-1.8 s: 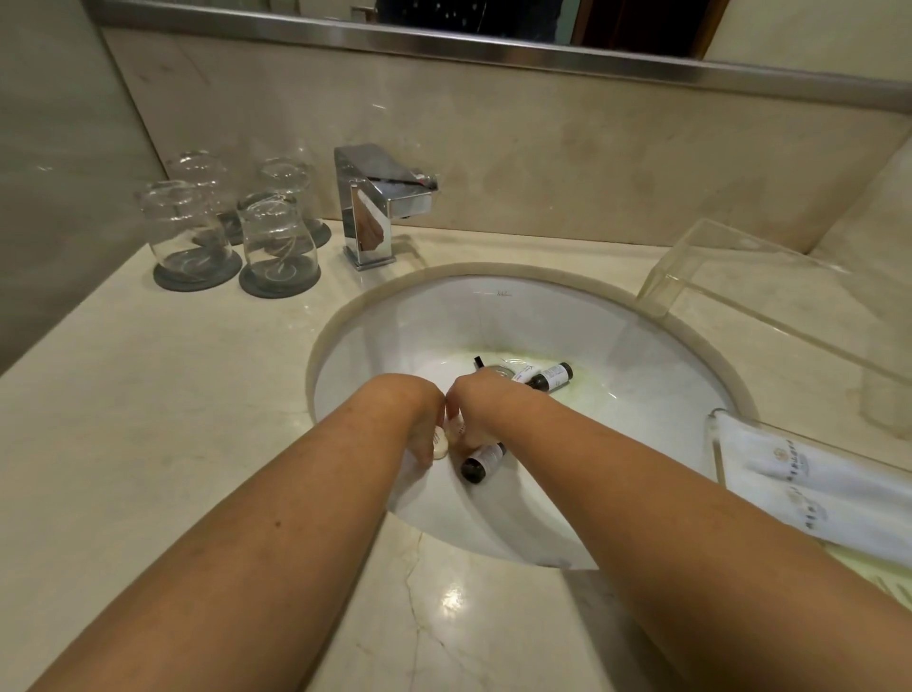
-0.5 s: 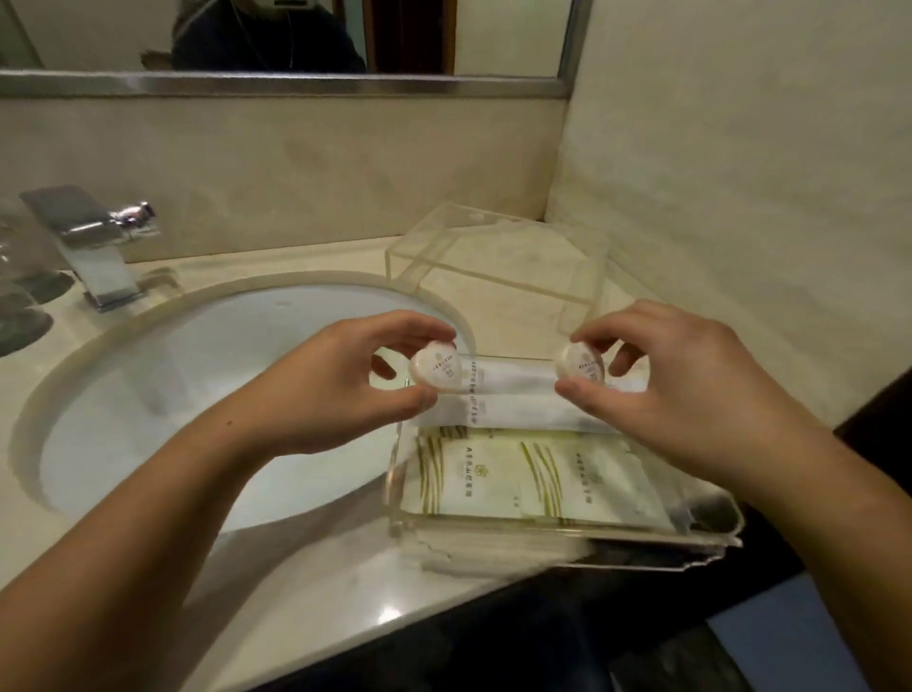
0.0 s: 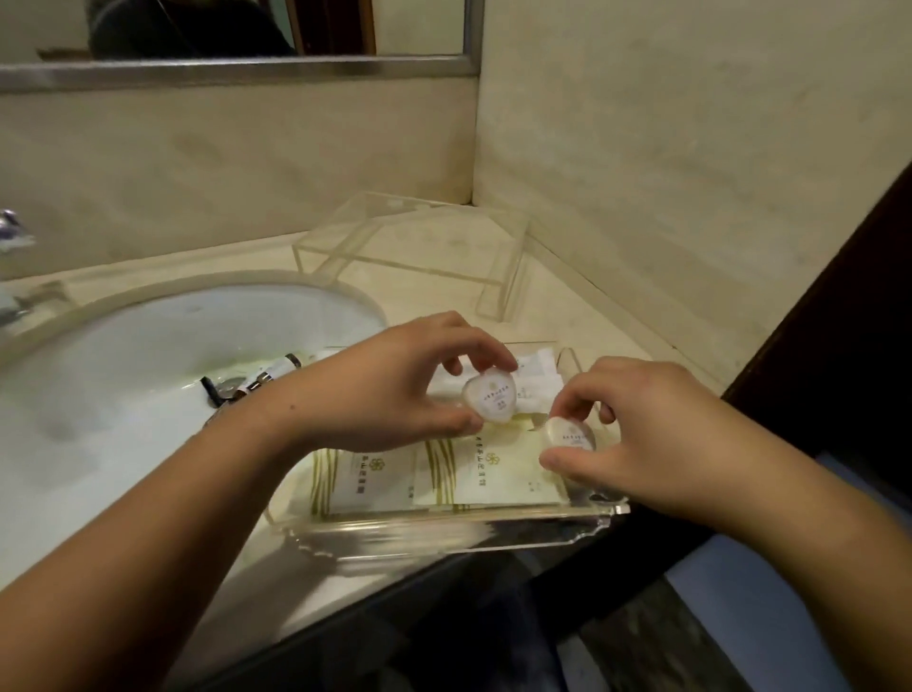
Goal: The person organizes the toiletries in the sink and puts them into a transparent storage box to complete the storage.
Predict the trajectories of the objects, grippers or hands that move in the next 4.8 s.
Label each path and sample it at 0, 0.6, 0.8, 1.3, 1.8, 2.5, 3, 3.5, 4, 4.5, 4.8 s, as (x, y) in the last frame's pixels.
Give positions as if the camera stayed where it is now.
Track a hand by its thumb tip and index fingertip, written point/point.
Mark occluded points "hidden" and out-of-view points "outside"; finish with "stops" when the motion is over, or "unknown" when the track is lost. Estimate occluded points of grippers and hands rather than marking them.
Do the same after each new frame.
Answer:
round white wrapped soap: (490, 395) (549, 418) (552, 424) (554, 428) (544, 425) (544, 425) hidden hidden hidden hidden hidden
round white wrapped soap: (567, 437) (570, 465) (571, 466) (568, 467) (561, 462) (560, 478) hidden hidden hidden hidden hidden
small dark bottle with white label: (275, 372) (275, 372) (275, 372) (275, 372) (275, 372) (275, 372) (275, 372) (275, 372) (275, 372) (271, 400) (288, 408)
left hand: (487, 416)/(519, 360) (547, 440)/(574, 394) (545, 441)/(577, 394) (540, 428)/(562, 414) (500, 492)/(517, 443) (507, 477)/(521, 432) (315, 385)/(339, 350) (136, 417)/(146, 379) (157, 437)/(165, 401) (141, 464)/(172, 424) (145, 476)/(176, 435)
right hand: (537, 461)/(545, 421) (551, 492)/(549, 437) (549, 490)/(551, 437) (536, 482)/(560, 445) (532, 488)/(514, 410) (525, 460)/(519, 407) (345, 385)/(343, 334) (178, 373)/(186, 347) (238, 386)/(245, 375) (272, 394)/(264, 391) (282, 396)/(278, 392)

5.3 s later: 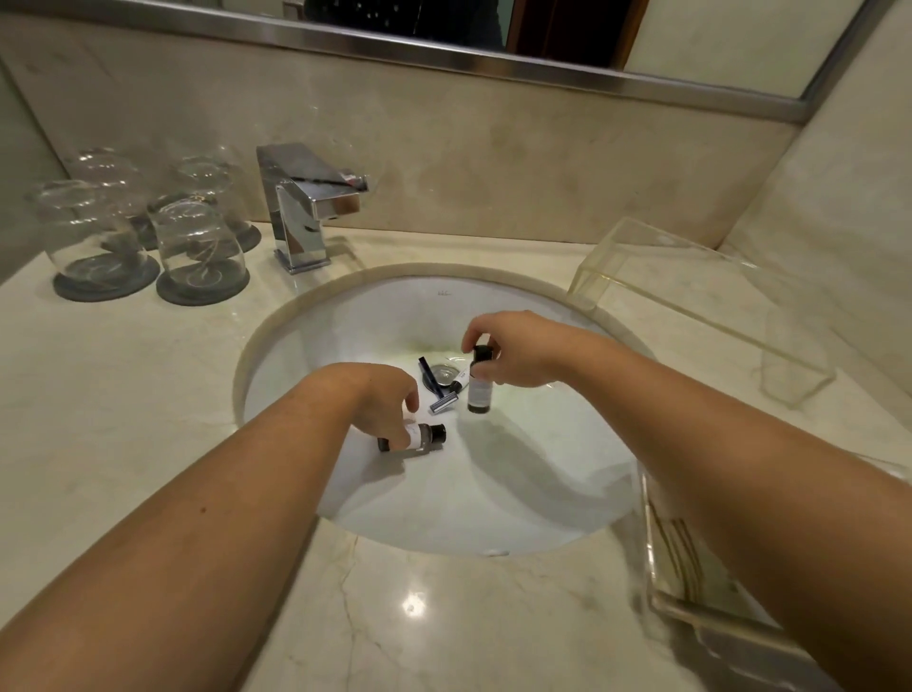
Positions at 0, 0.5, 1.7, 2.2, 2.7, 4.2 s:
small dark bottle with white label: (412, 438) (537, 405) (726, 592) (718, 589) stops
small dark bottle with white label: (480, 382) (693, 405) (872, 635) stops
long white toiletry packet: (790, 521) (790, 521) (790, 521) (790, 521) (816, 499) hidden
left hand: (404, 441)/(414, 407) (523, 412)/(539, 365) (721, 592)/(759, 591) (721, 507)/(722, 476) (701, 487)/(720, 465) (435, 412)/(446, 391)
right hand: (476, 365)/(465, 352) (733, 413)/(731, 400) (902, 678)/(885, 629) (883, 557)/(844, 536) (871, 564)/(792, 517) (479, 376)/(448, 369)

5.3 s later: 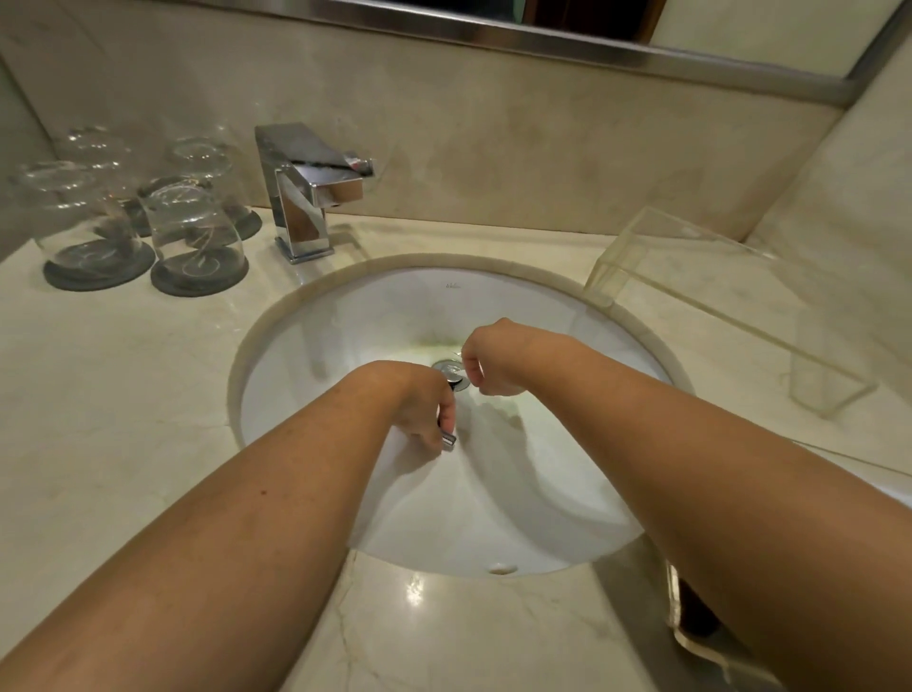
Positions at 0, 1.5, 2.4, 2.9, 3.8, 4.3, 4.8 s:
dark blue disposable razor: (445, 435) (859, 533) (842, 550) (827, 555) (803, 356) stops
small white tube with black cap: hidden outside (839, 571) (819, 573) (774, 371) stops
clear plastic tray: (755, 585) (755, 585) (755, 585) (755, 585) (755, 585) (771, 545) (729, 491)
left hand: (447, 450)/(447, 435) (745, 484)/(760, 478) (757, 519)/(755, 506) (739, 524)/(743, 510) (735, 483)/(742, 450) (802, 604)/(747, 476) (814, 633)/(725, 412)
right hand: (491, 371)/(483, 375) outside (825, 600)/(837, 570) (836, 594)/(829, 592) outside outside outside

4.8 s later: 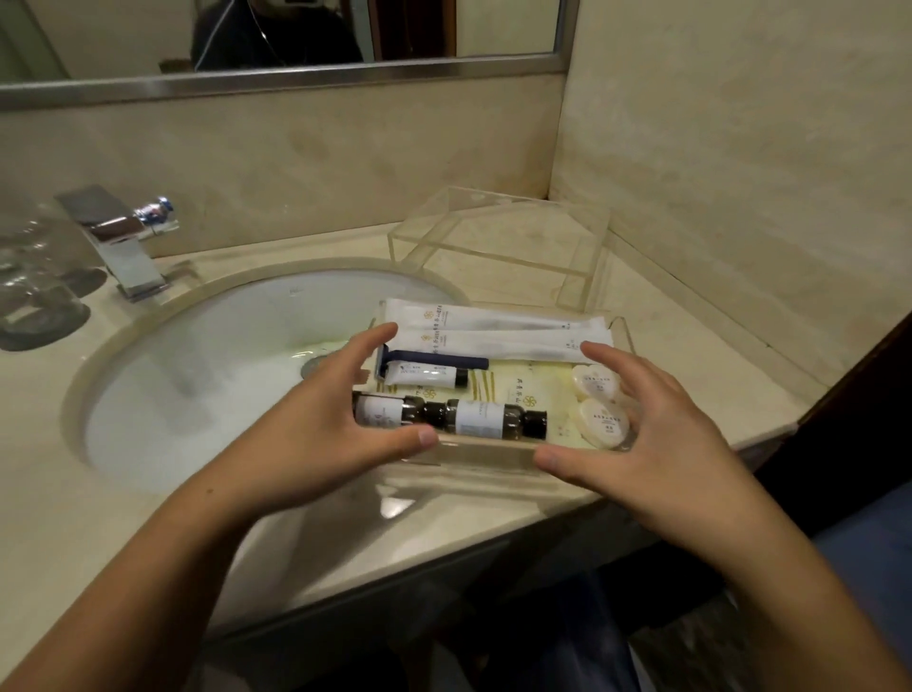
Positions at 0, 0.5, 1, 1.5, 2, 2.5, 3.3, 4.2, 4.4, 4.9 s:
clear plastic tray: (499, 385) (463, 321) (463, 314) (471, 303) (477, 282) (484, 268) (488, 249) (499, 231) stops
clear plastic box cover: (503, 243) (503, 243) (503, 243) (503, 243) (503, 243) (503, 243) (503, 243) (509, 225) stops
left hand: (435, 434)/(400, 312) (408, 296)/(384, 254) (407, 282)/(389, 249) (413, 272)/(403, 246) (418, 254)/(412, 233) (437, 255)/(434, 246) (431, 274)/(423, 240) (444, 257)/(410, 220) (432, 246)/(408, 222) (409, 245)/(409, 226)
right hand: (538, 465)/(580, 338) (465, 378)/(519, 289) (462, 365)/(510, 288) (471, 348)/(522, 275) (479, 323)/(539, 259) (489, 304)/(533, 254) (500, 294)/(482, 266) (512, 271)/(521, 252) (511, 265)/(524, 249) (511, 256)/(550, 244)

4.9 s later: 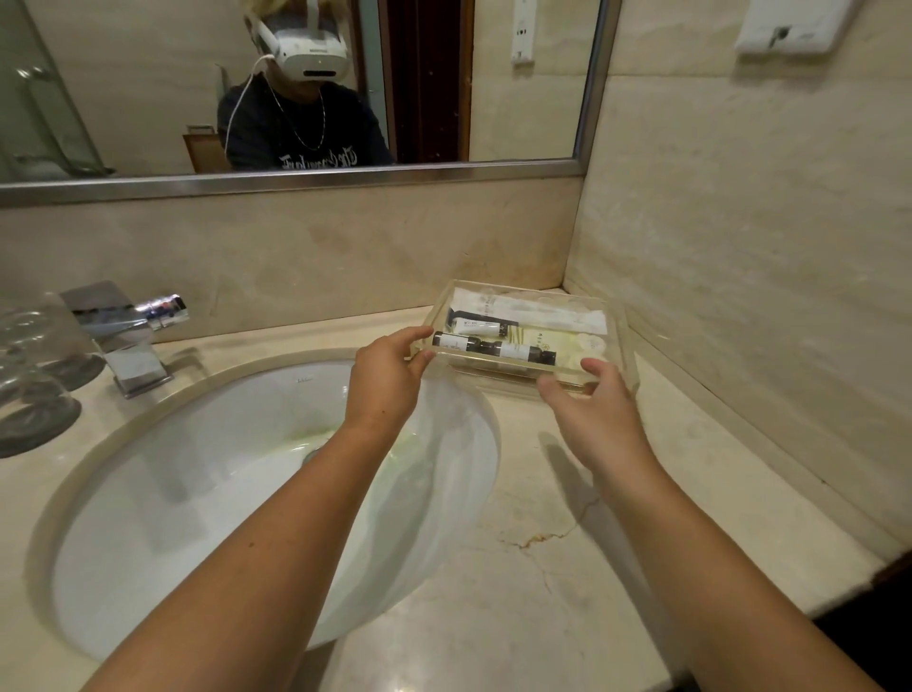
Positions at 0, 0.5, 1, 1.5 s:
clear plastic tray: (524, 338) (529, 333) (521, 311) (521, 309)
clear plastic box cover: (530, 324) (533, 322) (524, 299) (522, 299)
left hand: (430, 346)/(429, 325) (442, 352)/(446, 334) (467, 339)/(468, 323) (471, 341)/(468, 321)
right hand: (542, 372)/(579, 354) (523, 332)/(538, 338) (537, 315)/(564, 306) (529, 347)/(559, 314)

